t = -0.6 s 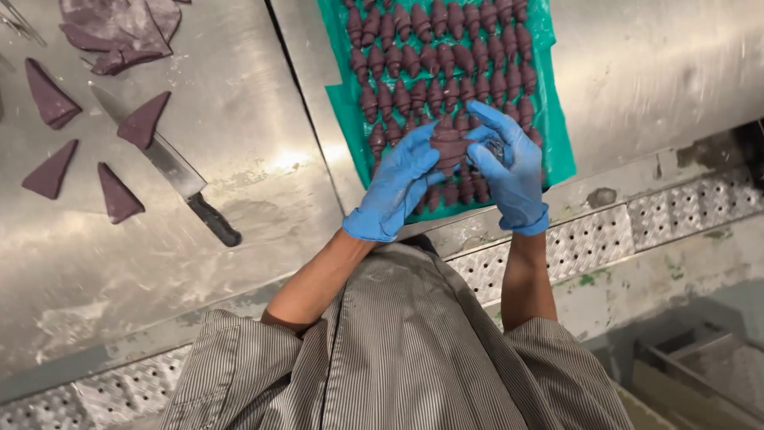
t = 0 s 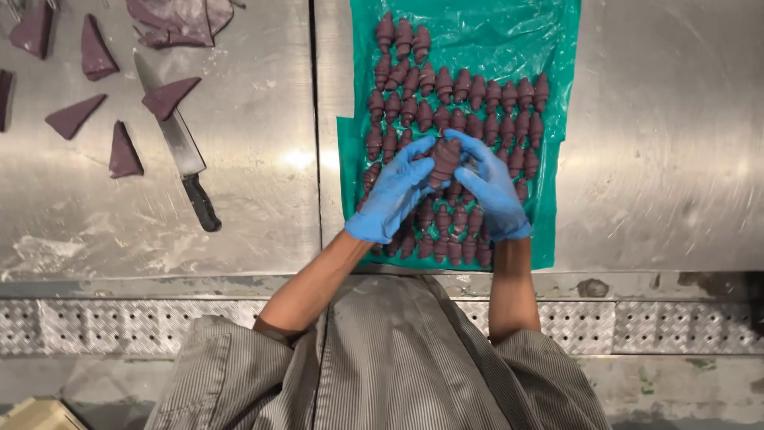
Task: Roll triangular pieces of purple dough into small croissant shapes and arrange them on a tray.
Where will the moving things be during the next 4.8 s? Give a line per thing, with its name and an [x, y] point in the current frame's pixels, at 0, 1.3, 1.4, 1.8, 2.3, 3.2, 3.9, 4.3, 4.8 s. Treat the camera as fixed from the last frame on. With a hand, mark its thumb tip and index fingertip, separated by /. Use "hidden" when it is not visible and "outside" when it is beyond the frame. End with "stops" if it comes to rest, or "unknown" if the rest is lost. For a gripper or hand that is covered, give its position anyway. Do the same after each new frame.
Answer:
rolled purple croissant: [444, 160] [497, 4] [497, 4] [497, 4] [497, 4] hidden hidden hidden hidden
purple dough triangle: [168, 98] [168, 98] [278, 100] [301, 66] [340, 183] [235, 166] [222, 157] [214, 136] [215, 132]
left hand: [426, 161]/[436, 139] [220, 95]/[197, 80] [230, 82]/[219, 77] [270, 45]/[263, 42] [270, 170]/[279, 157] [133, 184]/[129, 170] [154, 198]/[133, 162] [157, 200]/[135, 160] [158, 203]/[136, 160]
right hand: [457, 169]/[453, 132] [492, 28]/[502, 24] [516, 76]/[521, 98] [507, 181]/[503, 194] [286, 169]/[291, 164] [127, 140]/[131, 139] [112, 122]/[116, 124] [83, 71]/[87, 77] [76, 36]/[84, 50]

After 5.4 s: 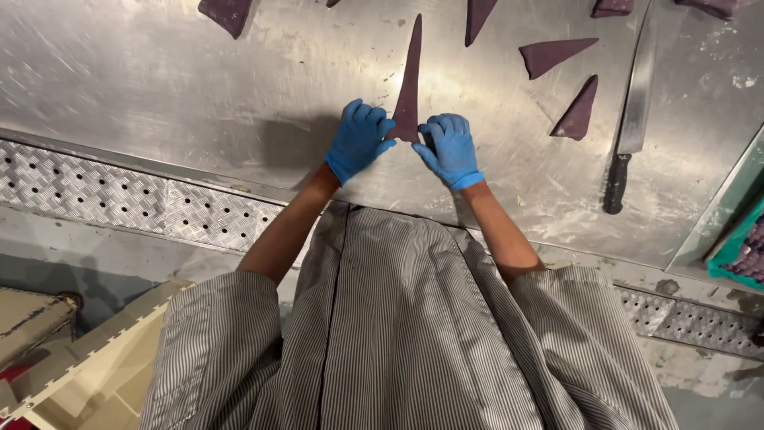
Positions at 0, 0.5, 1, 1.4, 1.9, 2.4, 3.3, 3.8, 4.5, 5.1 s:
purple dough triangle: [407, 98] [403, 100] [404, 93] [402, 92] [402, 90] [398, 88] [400, 85] [401, 73] [406, 60] [441, 105]
left hand: [395, 144]/[390, 123] [380, 141]/[386, 132] [388, 124]/[383, 121] [385, 133]/[384, 122] [389, 127]/[378, 125] [391, 128]/[387, 117] [401, 113]/[397, 98] [406, 98]/[401, 77] [401, 67]/[402, 52] [425, 108]/[437, 94]
right hand: [413, 146]/[424, 128] [415, 147]/[416, 137] [409, 131]/[415, 120] [410, 139]/[413, 126] [404, 133]/[415, 127] [396, 135]/[401, 124] [401, 115]/[403, 100] [399, 103]/[406, 83] [408, 75]/[436, 24] [444, 120]/[476, 72]

